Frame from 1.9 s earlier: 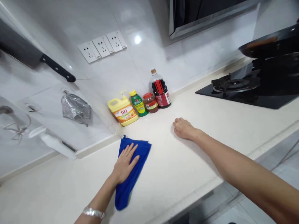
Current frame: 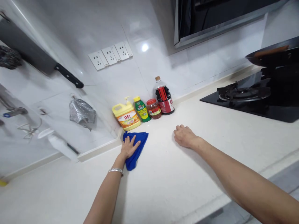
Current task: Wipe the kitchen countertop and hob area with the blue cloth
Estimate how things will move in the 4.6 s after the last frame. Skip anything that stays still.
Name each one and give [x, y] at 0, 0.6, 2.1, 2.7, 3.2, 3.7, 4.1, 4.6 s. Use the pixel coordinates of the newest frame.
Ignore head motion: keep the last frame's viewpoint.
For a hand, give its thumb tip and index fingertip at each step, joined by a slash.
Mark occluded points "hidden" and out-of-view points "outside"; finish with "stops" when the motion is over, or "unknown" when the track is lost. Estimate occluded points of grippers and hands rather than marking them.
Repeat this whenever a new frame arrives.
blue cloth: [135, 147] [131, 206] [97, 193] [85, 209] [87, 197] [89, 187] [91, 180] [129, 162]
left hand: [140, 142]/[135, 136] [138, 204]/[135, 177] [103, 176]/[97, 171] [96, 198]/[93, 182] unknown
right hand: [176, 136]/[176, 136] [178, 140]/[176, 139] [181, 137]/[177, 135] [181, 137]/[178, 135] [182, 137]/[179, 135] [181, 139]/[178, 136] stops

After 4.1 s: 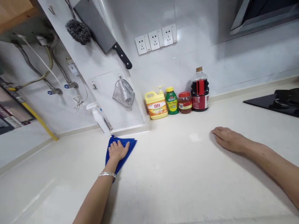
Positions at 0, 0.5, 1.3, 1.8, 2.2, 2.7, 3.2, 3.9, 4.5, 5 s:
blue cloth: [120, 152] [157, 145] [186, 178] [192, 191] [193, 184] [181, 146] [165, 142] [154, 149] [145, 156] [144, 175]
left hand: [128, 142]/[118, 141] [168, 141]/[158, 134] [210, 189]/[199, 158] [217, 204]/[203, 166] [217, 191]/[202, 159] [196, 145]/[184, 133] [175, 138]/[166, 131] unknown

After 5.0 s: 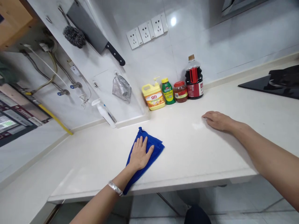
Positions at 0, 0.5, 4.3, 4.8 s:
blue cloth: [143, 154] [138, 146] [83, 167] [105, 153]
left hand: [153, 146]/[146, 138] [146, 140]/[142, 133] [94, 162]/[94, 158] unknown

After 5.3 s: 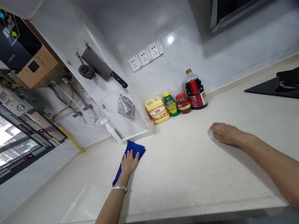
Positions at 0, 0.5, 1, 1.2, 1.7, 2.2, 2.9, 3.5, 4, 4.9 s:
blue cloth: [130, 159] [146, 158] [166, 163] [171, 168] [178, 179] [178, 179] [162, 156] [143, 155] [133, 162] [115, 176]
left hand: [138, 154]/[131, 151] [155, 155]/[148, 148] [177, 167]/[171, 151] [182, 175]/[177, 155] [191, 189]/[183, 163] [192, 189]/[184, 163] [171, 156]/[167, 146] [150, 152]/[145, 146] unknown

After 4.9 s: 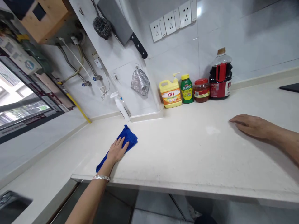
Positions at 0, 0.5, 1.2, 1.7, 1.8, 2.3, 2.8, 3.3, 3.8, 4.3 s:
blue cloth: [120, 146] [120, 149] [140, 155] [158, 161] [161, 163] [190, 162] [210, 155] [225, 152] [227, 144] [215, 128]
left hand: [128, 143]/[123, 138] [127, 146]/[122, 141] [147, 157]/[146, 144] [163, 174]/[167, 153] [165, 175]/[170, 154] [196, 176]/[200, 153] [223, 170]/[220, 146] [245, 168]/[237, 144] [248, 153]/[236, 134] [235, 130]/[222, 119]
right hand: [236, 124]/[229, 122] [232, 127]/[226, 125] [228, 129]/[224, 127] unknown

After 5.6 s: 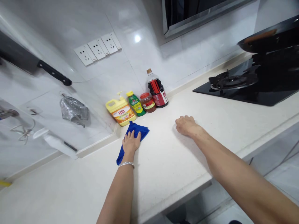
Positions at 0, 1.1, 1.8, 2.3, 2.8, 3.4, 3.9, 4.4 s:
blue cloth: [133, 139] [121, 154] [124, 165] [140, 182] [149, 181] [173, 154] [184, 136] [188, 133]
left hand: [140, 132]/[133, 131] [128, 146]/[122, 143] [134, 159]/[127, 151] [151, 183]/[146, 162] [161, 185]/[157, 162] [187, 153]/[177, 138] [196, 141]/[192, 129] [180, 147]/[179, 135]
right hand: [181, 126]/[178, 125] [180, 127]/[177, 125] [181, 127]/[178, 125] [180, 127]/[177, 125] [180, 129]/[176, 126] [171, 122]/[170, 120] [170, 128]/[167, 125] [173, 125]/[172, 123]

